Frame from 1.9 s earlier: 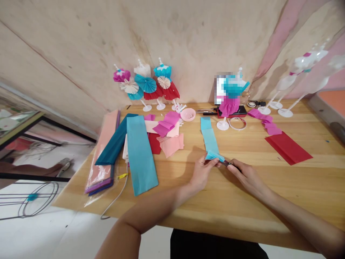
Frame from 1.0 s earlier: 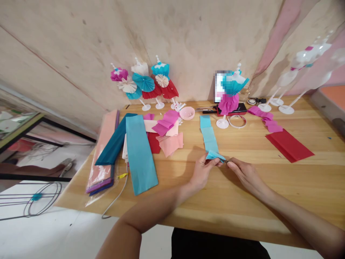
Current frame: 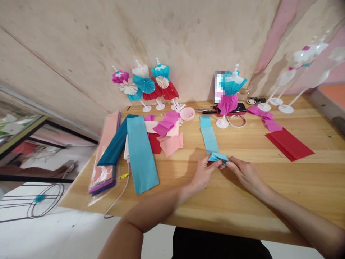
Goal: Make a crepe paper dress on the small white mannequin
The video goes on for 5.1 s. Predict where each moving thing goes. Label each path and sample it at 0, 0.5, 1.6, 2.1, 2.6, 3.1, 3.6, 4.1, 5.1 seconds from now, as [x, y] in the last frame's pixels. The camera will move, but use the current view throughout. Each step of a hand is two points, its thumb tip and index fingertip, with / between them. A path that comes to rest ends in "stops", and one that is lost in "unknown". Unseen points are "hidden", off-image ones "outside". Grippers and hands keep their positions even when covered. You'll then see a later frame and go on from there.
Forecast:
pleated turquoise crepe paper piece: [218, 158] [218, 158] [219, 159] [219, 160] [220, 160] [219, 160] [225, 168] [234, 162] [237, 163]
yellow and black thread snips: hidden hidden [227, 159] [227, 160] [227, 159] [232, 152] [243, 150] stops
left hand: [222, 161]/[222, 162] [222, 162]/[222, 162] [224, 164]/[224, 165] [225, 165]/[225, 165] [226, 165]/[225, 166] [225, 165]/[224, 167] [231, 174]/[228, 175] [234, 176]/[231, 172] [233, 173]/[231, 177]
right hand: [227, 163]/[222, 165] [227, 164]/[224, 167] [231, 163]/[222, 154] [229, 162]/[221, 156] [229, 161]/[221, 156] [236, 155]/[234, 145] [231, 168]/[229, 166] [233, 163]/[236, 165] [234, 172]/[233, 173]

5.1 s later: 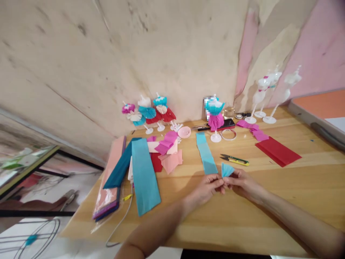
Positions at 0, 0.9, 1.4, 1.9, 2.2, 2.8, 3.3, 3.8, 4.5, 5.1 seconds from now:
small white mannequin with turquoise and magenta paper dress: [216, 115] [218, 115] [217, 115] [215, 117] [214, 119] [216, 119] [216, 122] stops
pleated turquoise crepe paper piece: [227, 170] [226, 108] [229, 105] [231, 106] [227, 106] [226, 108] [225, 111] stops
left hand: [224, 181]/[225, 186] [222, 114]/[214, 107] [219, 111]/[216, 105] unknown
right hand: [225, 180]/[225, 181] [223, 113]/[222, 114] [225, 110]/[221, 113] [226, 113]/[223, 113] [221, 114]/[219, 113] [220, 113]/[220, 114] [219, 117]/[224, 113] [218, 118]/[219, 116] [221, 118]/[222, 119] [219, 118]/[222, 120]

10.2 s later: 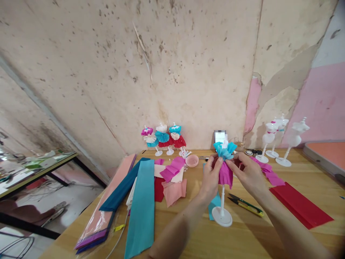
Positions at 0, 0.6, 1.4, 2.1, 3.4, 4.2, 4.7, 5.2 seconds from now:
pleated turquoise crepe paper piece: [227, 155] [230, 154] [235, 154] [233, 153] [232, 155] hidden hidden hidden
left hand: [222, 158]/[223, 154] [224, 160]/[225, 155] [227, 162]/[227, 157] [225, 161]/[225, 159] [228, 163]/[228, 160] [225, 161]/[221, 152] [230, 168]/[223, 158] [229, 167]/[217, 156]
right hand: [228, 161]/[231, 164] [228, 161]/[233, 165] [230, 161]/[239, 144] [236, 155]/[239, 141] [231, 159]/[230, 147] [231, 158]/[233, 144] [229, 165]/[228, 156] [225, 161]/[225, 157]

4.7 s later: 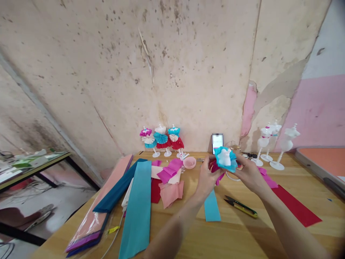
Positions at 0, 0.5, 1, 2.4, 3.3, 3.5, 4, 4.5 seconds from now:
small white mannequin with turquoise and magenta paper dress: [222, 164] [220, 162] [223, 159] [223, 160] [222, 160] [222, 159] [224, 156] [223, 156]
left hand: [226, 169]/[220, 160] [225, 168]/[214, 158] [222, 159]/[222, 156] [217, 158]/[219, 152] [222, 160]/[217, 147] [222, 159]/[216, 145] [225, 160]/[222, 151] [217, 165]/[217, 161]
right hand: [226, 166]/[225, 158] [222, 163]/[222, 159] [226, 160]/[224, 156] [225, 161]/[224, 155] [225, 160]/[225, 157] [223, 161]/[225, 157] [225, 159]/[225, 153] [235, 170]/[230, 160]

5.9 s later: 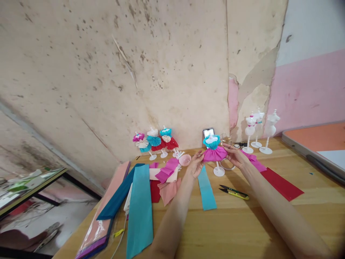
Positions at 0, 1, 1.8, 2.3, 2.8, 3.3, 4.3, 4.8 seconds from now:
small white mannequin with turquoise and magenta paper dress: [214, 149] [210, 155] [216, 150] stops
right hand: [225, 149]/[223, 145] [216, 154]/[216, 138] [214, 152]/[215, 141] [214, 151]/[217, 139] [224, 149]/[224, 150] [222, 150]/[221, 150] [216, 150]/[218, 146] [227, 150]/[223, 150]

